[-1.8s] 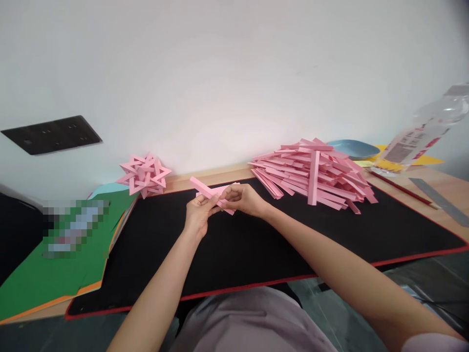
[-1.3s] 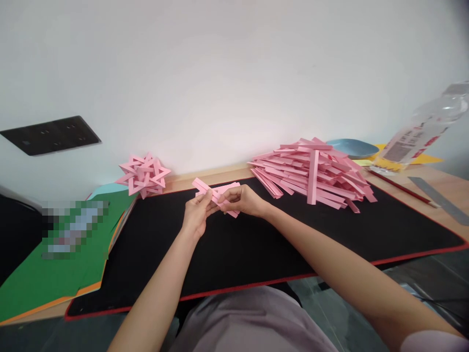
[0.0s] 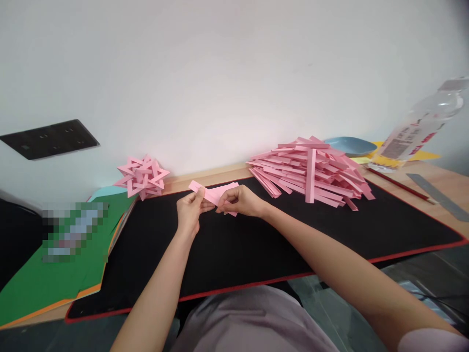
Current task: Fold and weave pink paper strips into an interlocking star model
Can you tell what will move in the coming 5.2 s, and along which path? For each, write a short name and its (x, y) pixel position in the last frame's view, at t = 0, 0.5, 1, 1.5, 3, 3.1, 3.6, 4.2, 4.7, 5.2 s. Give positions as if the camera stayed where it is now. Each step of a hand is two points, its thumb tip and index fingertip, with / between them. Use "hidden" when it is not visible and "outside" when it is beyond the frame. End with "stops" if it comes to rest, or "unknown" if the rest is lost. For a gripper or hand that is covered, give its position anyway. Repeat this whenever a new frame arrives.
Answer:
folded pink paper strip: (213, 198) (215, 199) (208, 194) (200, 190) (206, 191) (206, 191) (207, 192) (206, 191) (208, 197) (219, 202)
left hand: (207, 187)/(209, 195) (208, 189)/(210, 199) (201, 185)/(203, 193) (213, 191)/(212, 193) (221, 196)/(218, 204) (220, 196)/(218, 204) (219, 196)/(215, 206) (220, 196)/(217, 203) (206, 186)/(210, 194) (218, 193)/(221, 202)
right hand: (219, 211)/(221, 209) (220, 209)/(222, 198) (219, 206)/(226, 209) (217, 207)/(220, 210) stops

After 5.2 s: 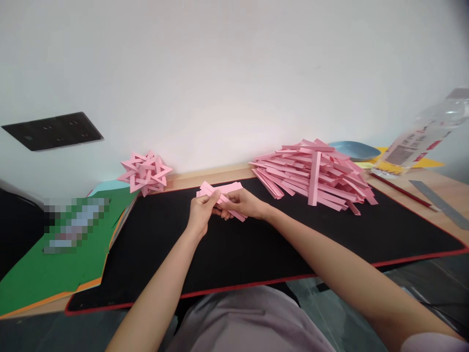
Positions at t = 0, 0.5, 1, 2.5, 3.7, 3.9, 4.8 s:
folded pink paper strip: (222, 200) (223, 201) (221, 199) (226, 197) (214, 196) (211, 196) (222, 203)
left hand: (222, 191)/(224, 200) (222, 194)/(219, 204) (220, 192)/(217, 201) (206, 189)/(196, 178) (216, 191)/(212, 192) (215, 191)/(209, 192) (221, 194)/(217, 198)

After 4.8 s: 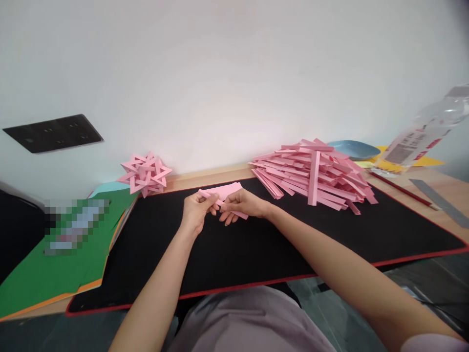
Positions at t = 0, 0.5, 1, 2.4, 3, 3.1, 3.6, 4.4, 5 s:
folded pink paper strip: (221, 203) (214, 199) (209, 198) (288, 166) (279, 192) stops
left hand: (220, 195)/(217, 198) (196, 184)/(194, 189) (184, 185)/(183, 191) (213, 204)/(214, 195) (215, 205)/(214, 196) (214, 205)/(214, 197) (210, 198)/(213, 203) (213, 203)/(214, 201) (213, 203)/(214, 201)
right hand: (221, 207)/(222, 213) (220, 204)/(223, 211) (222, 200)/(223, 206) (264, 163)/(256, 167) (233, 182)/(232, 182) (233, 185)/(231, 184) (231, 187)/(230, 189) (243, 183)/(241, 181) (247, 182)/(246, 179)

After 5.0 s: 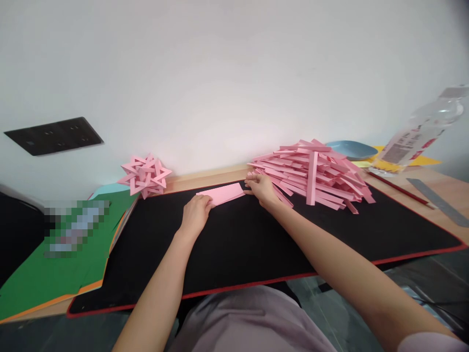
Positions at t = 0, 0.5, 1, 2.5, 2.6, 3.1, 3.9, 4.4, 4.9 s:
pink paper rectangle: (221, 194) (220, 193) (221, 180) (219, 191) (220, 190) (220, 195) stops
left hand: (213, 204)/(214, 201) (214, 201)/(214, 199) (200, 188)/(195, 181) (218, 193)/(219, 195) (219, 194)/(219, 193) (213, 190)/(210, 181) (215, 192)/(214, 182) (214, 192)/(211, 188) (216, 195)/(212, 188)
right hand: (246, 183)/(245, 180) (232, 199)/(227, 192) (234, 179)/(237, 186) (221, 209)/(221, 185) (221, 208)/(220, 186) (219, 208)/(215, 195) (218, 209)/(215, 198) (219, 206)/(217, 199) (222, 194)/(220, 207)

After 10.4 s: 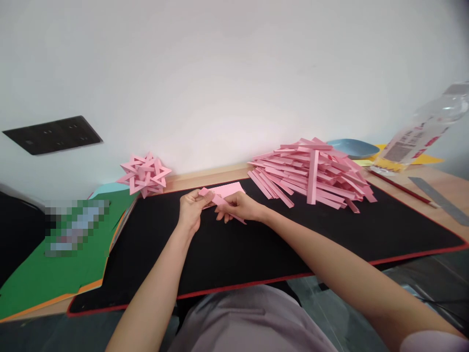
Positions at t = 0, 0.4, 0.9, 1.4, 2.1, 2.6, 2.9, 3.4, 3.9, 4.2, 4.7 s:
pink paper rectangle: (221, 201) (223, 204) (224, 204) (218, 198) (211, 195) (208, 193) (208, 193) (208, 193) (208, 192) (206, 192) (203, 191)
left hand: (215, 193)/(213, 194) (212, 189)/(213, 191) (210, 188)/(213, 196) (203, 184)/(207, 190) (210, 190)/(207, 191) (216, 194)/(213, 194) (216, 194)/(213, 194) (216, 193)/(214, 194) (216, 193)/(213, 194) (215, 192)/(212, 193) (212, 190)/(208, 192)

